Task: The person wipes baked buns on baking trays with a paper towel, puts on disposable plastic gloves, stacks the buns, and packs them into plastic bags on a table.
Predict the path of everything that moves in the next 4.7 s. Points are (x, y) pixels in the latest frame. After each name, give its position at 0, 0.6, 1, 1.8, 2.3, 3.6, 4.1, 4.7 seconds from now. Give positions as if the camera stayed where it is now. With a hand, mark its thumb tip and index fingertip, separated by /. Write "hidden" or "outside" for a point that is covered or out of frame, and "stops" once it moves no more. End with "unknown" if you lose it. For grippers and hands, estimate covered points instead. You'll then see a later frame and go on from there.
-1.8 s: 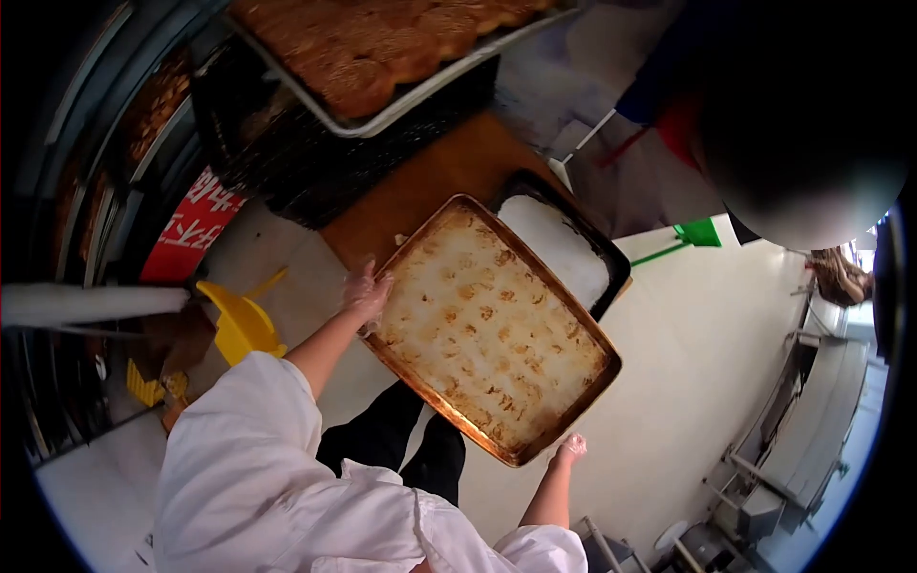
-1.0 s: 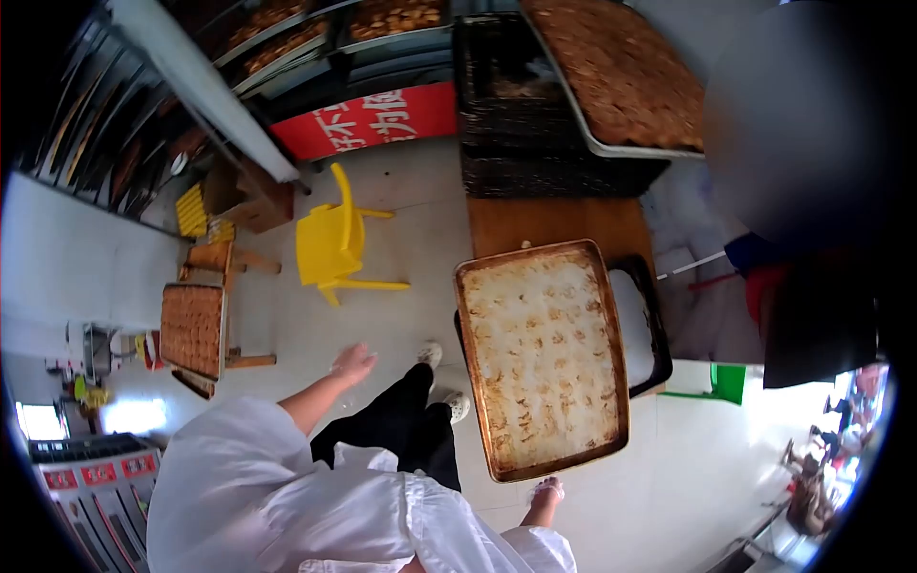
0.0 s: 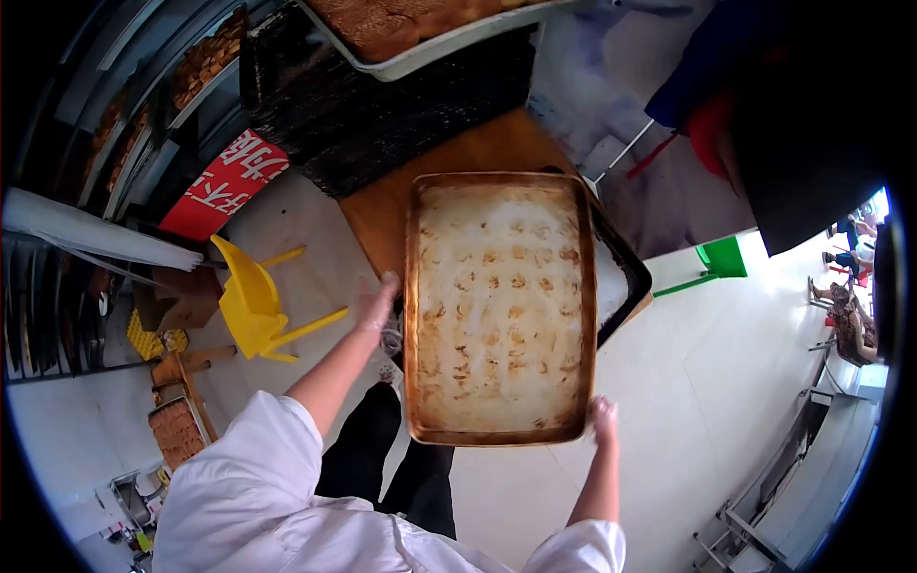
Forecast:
brown stained baking tray: (499, 305) (432, 267) (442, 272) (440, 263) stops
black-rimmed baking tray: (616, 279) (557, 320) (567, 330) (539, 355) (531, 359) (543, 369) stops
left hand: (392, 279)/(363, 278) (291, 333)/(319, 352) (315, 365)/(346, 379) (349, 368)/(359, 385) (370, 406)/(366, 400) (423, 411)/(418, 414) (352, 379)/(350, 385) (326, 373)/(329, 376)
right hand: (597, 398)/(595, 398) (469, 430)/(481, 423) (520, 398)/(524, 401) (543, 457)/(548, 448) (526, 445)/(525, 451) (532, 458)/(529, 462) (576, 437)/(571, 436) (585, 435)/(582, 435)

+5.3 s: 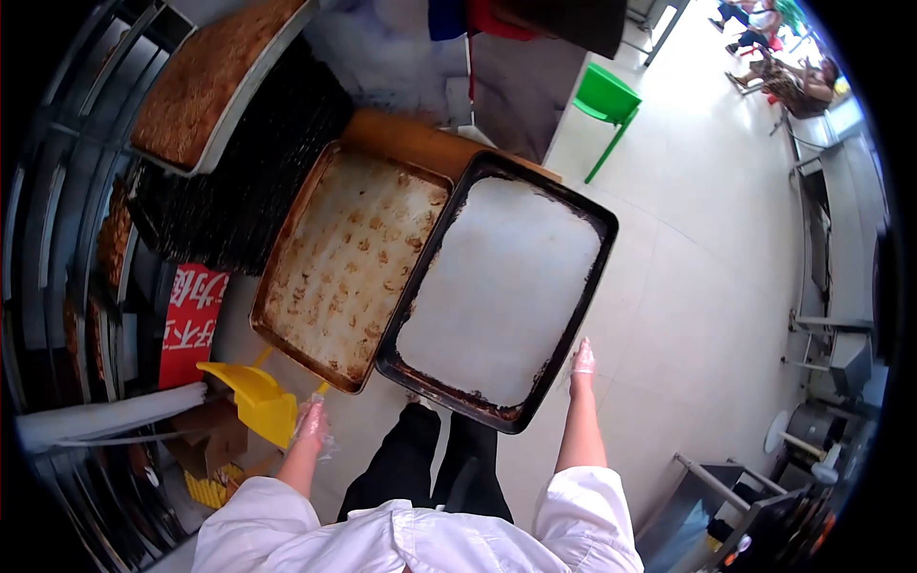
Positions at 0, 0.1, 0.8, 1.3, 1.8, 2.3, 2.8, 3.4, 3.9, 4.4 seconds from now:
left hand: (320, 401)/(321, 401) (316, 394)/(314, 392) (439, 381)/(440, 372) (643, 559)/(639, 548) unknown
right hand: (582, 339)/(580, 342) (579, 364)/(580, 368) outside outside unknown

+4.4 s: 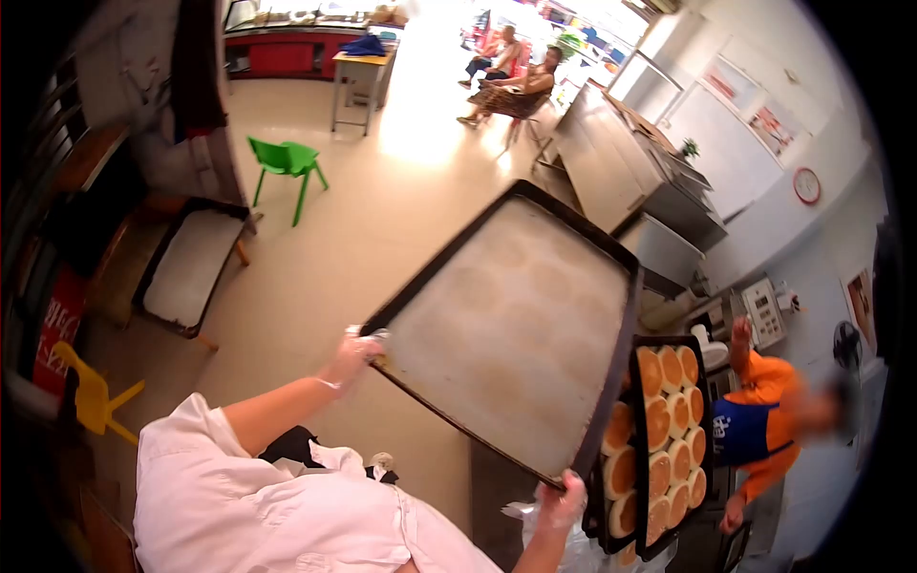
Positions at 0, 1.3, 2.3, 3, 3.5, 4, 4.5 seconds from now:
black baking tray with round marks: (509, 329) (190, 274) (195, 258) stops
left hand: (376, 346)/(382, 341) (130, 309)/(133, 316) (141, 271)/(150, 268) (152, 337)/(175, 331) (242, 489)/(258, 490) (489, 463)/(495, 457) (696, 435)/(701, 424)
right hand: (573, 476)/(567, 472) (190, 325)/(197, 342) (160, 269)/(153, 281) (167, 334)/(185, 323) (277, 547)/(284, 530) outside/(477, 568) (651, 532)/(651, 528)

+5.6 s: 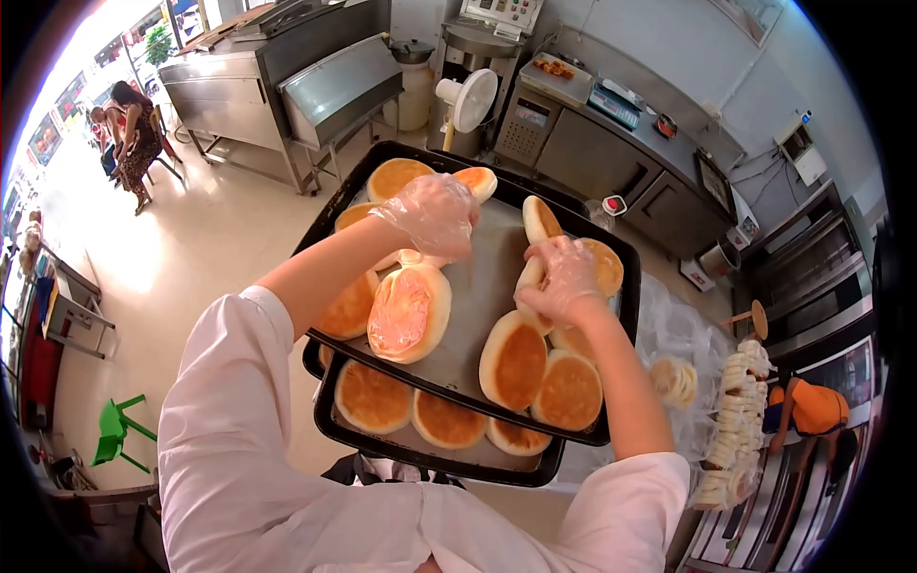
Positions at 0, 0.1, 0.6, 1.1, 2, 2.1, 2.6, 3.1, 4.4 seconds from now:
round golden bun: (408, 312) (415, 321) (412, 331) stops
round golden bun: (423, 255) (439, 266) (429, 281) stops
round golden bun: (533, 286) (525, 289) (428, 295) (428, 295) hidden hidden hidden hidden hidden
round golden bun: (567, 390) (567, 390) (567, 390) (523, 358) (456, 337) (459, 345) (451, 339) (412, 341) (554, 365)
round golden bun: (570, 338) (570, 338) (567, 322) (528, 262) (461, 264) (462, 269) (462, 266) (443, 255) (509, 282)
round golden bun: (602, 266) (602, 266) (602, 266) (542, 195) (470, 200) (471, 201) (474, 205) (477, 197) (444, 227)
left hand: (459, 244)/(464, 224) (491, 257)/(494, 222) (540, 336)/(556, 302) (493, 272)/(510, 237) (414, 364)/(435, 312) (428, 381)/(451, 323) (440, 412)/(453, 373) (388, 326)/(394, 272) (530, 297)/(543, 247)
right hand: (524, 293)/(536, 255) (530, 294)/(547, 250) (551, 342)/(571, 281) (517, 280)/(541, 218) (494, 319)/(492, 305) (488, 324)/(490, 311) (493, 314)/(477, 308) (457, 326)/(453, 316) (580, 353)/(577, 338)

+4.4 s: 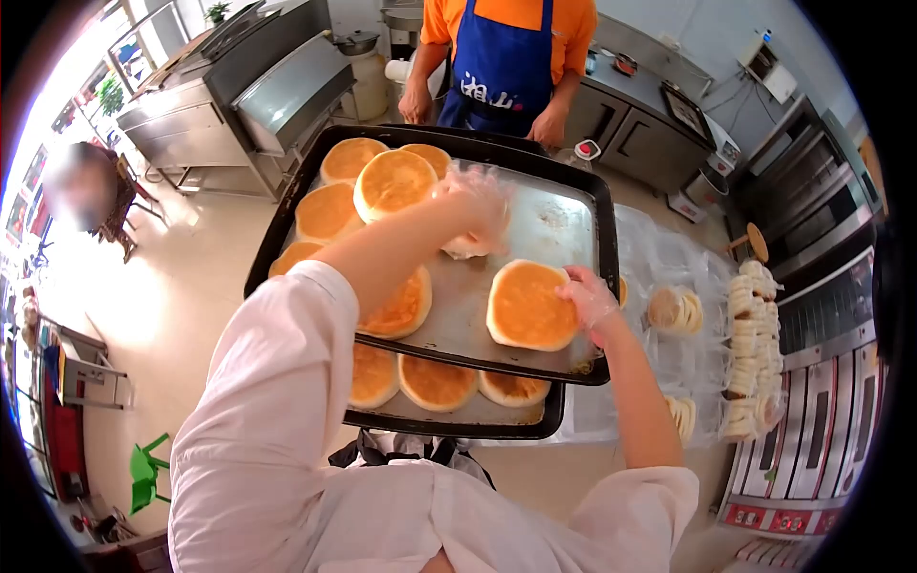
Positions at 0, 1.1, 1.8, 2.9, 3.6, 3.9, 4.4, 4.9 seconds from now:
clear plastic glove: hidden hidden hidden hidden (441, 210) (439, 136) (414, 165) (356, 184)
left hand: (492, 239)/(496, 187) (407, 232)/(455, 206) (273, 199)/(367, 198) (395, 173)/(395, 161) (342, 271)/(375, 222) (240, 252)/(247, 217) (432, 205)/(425, 186) (429, 239)/(433, 227)
right hand: (557, 287)/(555, 274) (493, 171)/(481, 191) (439, 198)/(435, 209) (556, 216)/(493, 204) (475, 181)/(478, 187) (456, 189)/(458, 199) (460, 185)/(446, 214) (583, 225)/(475, 201)

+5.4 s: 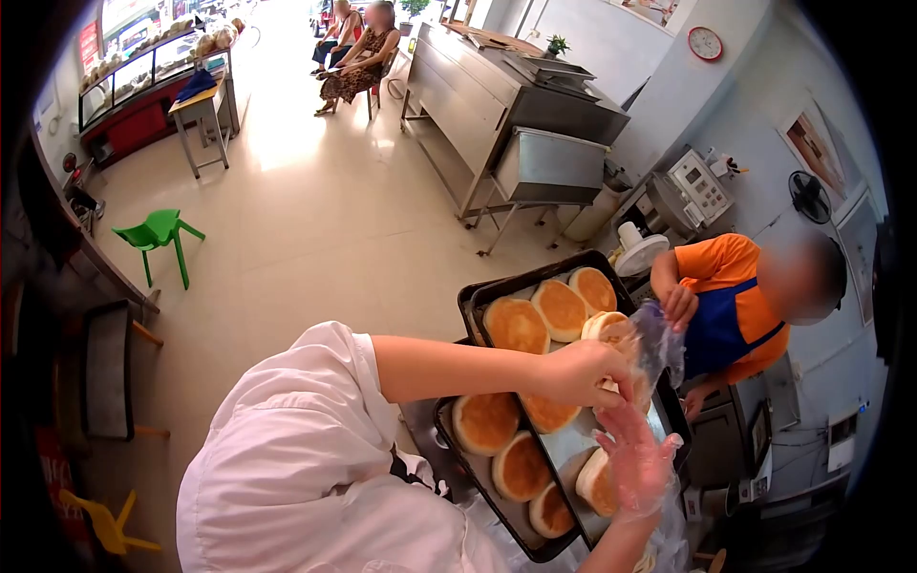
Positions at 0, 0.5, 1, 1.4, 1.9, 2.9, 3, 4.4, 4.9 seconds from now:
clear plastic glove: hidden hidden hidden hidden (622, 416) (634, 420) (633, 420) (627, 346) (659, 352)
left hand: (617, 405)/(623, 399) (597, 387)/(599, 380) (591, 412)/(598, 398) (590, 367)/(602, 359) (580, 390)/(583, 388) (585, 422)/(584, 419) (584, 423)/(584, 419) (573, 384)/(562, 353) (528, 430)/(551, 390)
right hand: (685, 437)/(630, 402) (662, 422)/(602, 387) (591, 419)/(600, 384) (608, 422)/(588, 388) (661, 427)/(609, 386) unknown

